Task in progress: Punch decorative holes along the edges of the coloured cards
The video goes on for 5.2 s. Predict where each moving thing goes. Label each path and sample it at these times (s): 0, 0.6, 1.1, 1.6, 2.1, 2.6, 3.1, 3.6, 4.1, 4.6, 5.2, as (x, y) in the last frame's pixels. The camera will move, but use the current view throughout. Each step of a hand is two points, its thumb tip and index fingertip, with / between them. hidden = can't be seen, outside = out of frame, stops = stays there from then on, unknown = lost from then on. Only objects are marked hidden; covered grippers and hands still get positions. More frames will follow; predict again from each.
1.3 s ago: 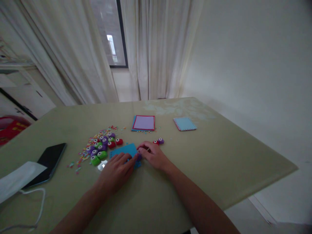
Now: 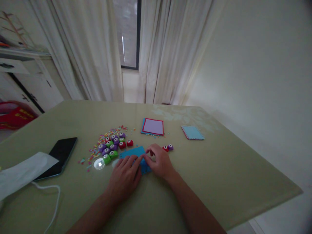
blue paper card: (135, 157) (138, 175) (138, 176) (141, 168) stops
purple craft punch: (143, 161) (159, 150) stops
purple craft punch: (106, 152) (106, 152) (107, 148) (153, 162) (154, 162) (152, 162) (152, 164) (152, 165) (150, 166) (152, 161) (148, 166)
left hand: (139, 167)/(144, 157) (141, 174)/(144, 164) (141, 177)/(145, 163) (144, 176)/(144, 157) (143, 176)/(143, 156) (144, 176)/(144, 157) (144, 176)/(144, 157) (144, 175)/(143, 156) (144, 177)/(144, 157) stops
right hand: (145, 154)/(146, 155) (114, 152)/(110, 151) (107, 152)/(107, 149) (152, 166)/(150, 161) (155, 167)/(150, 159) (151, 166)/(153, 161) (152, 168)/(153, 163) (153, 169)/(154, 164) (151, 170)/(151, 164) (152, 165)/(153, 160) (149, 168)/(149, 163)

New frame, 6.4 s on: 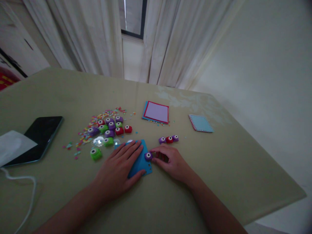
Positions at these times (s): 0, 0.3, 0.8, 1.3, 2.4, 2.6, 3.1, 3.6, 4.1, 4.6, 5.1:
purple craft punch: (149, 157) (149, 157) (149, 157) (149, 156) (149, 156) (149, 156) (156, 150) (160, 145) (163, 141) stops
red craft punch: (119, 131) (119, 131) (119, 131) (119, 131) (119, 131) (119, 131) (119, 131) (119, 131) (122, 131) (152, 149) (153, 152)
right hand: (152, 159)/(149, 153) (152, 159)/(149, 153) (156, 153)/(158, 156) (148, 150)/(152, 151) unknown

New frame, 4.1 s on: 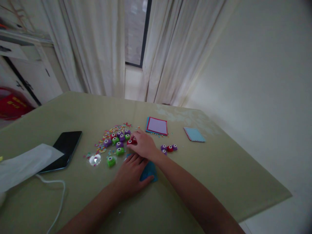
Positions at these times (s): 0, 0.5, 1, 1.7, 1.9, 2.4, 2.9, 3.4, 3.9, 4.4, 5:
blue paper card: (149, 170) (146, 169) (145, 168) (144, 167) (145, 167) (145, 170) (145, 170) (145, 170) (143, 170) (141, 169) (142, 171)
red craft punch: (131, 142) (156, 157) (157, 159) (157, 162) (157, 163) (153, 161) stops
left hand: (151, 177)/(151, 160) (150, 174)/(150, 156) (149, 172)/(150, 155) (149, 172)/(148, 153) (149, 171)/(147, 152) (150, 174)/(151, 154) (150, 174)/(150, 154) (150, 174)/(151, 154) (145, 161)/(145, 152) (148, 168)/(147, 155) (150, 152)/(148, 145)
right hand: (128, 145)/(131, 141) (155, 162)/(154, 157) (157, 165)/(154, 158) (157, 167)/(154, 161) (157, 167)/(154, 161) (154, 164)/(152, 158) (155, 165)/(151, 159) (155, 165)/(152, 160) (158, 165)/(153, 159) (155, 165)/(152, 160) (157, 164)/(153, 157)

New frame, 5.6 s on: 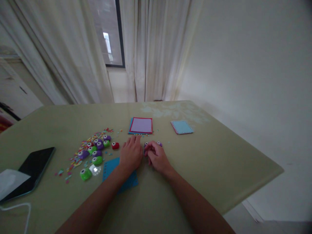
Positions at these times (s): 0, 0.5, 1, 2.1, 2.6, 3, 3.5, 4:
left hand: (137, 146)/(141, 137) (139, 147)/(141, 141) (141, 147)/(140, 143) (144, 147)/(141, 142) unknown
right hand: (147, 153)/(146, 150) (148, 153)/(147, 150) (148, 153)/(147, 150) (142, 148)/(145, 156) (113, 147)/(124, 159) (125, 146)/(132, 159) (141, 155)/(146, 160) (131, 162)/(136, 164)

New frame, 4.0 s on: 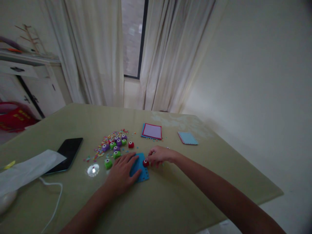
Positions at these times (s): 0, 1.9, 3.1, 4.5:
red craft punch: (146, 163) (145, 163) (157, 154) (157, 154)
red craft punch: (131, 145) (131, 145) (131, 145) (141, 145)
green craft punch: (117, 155) (117, 155) (117, 155) (148, 152)
left hand: (139, 168)/(139, 157) (140, 171)/(139, 158) (141, 177)/(140, 160) (136, 167)/(138, 157)
right hand: (144, 161)/(148, 163) (142, 165)/(150, 162) (131, 146)/(128, 145) (146, 156)/(146, 150)

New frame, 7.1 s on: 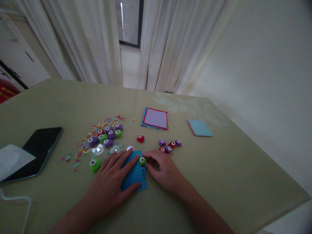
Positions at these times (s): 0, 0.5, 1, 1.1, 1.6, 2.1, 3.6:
right hand: (146, 165)/(141, 158) (147, 166)/(141, 158) (147, 166)/(141, 158) (147, 166)/(141, 158) (146, 163)/(143, 155) (143, 159)/(145, 156) (136, 162)/(146, 158)

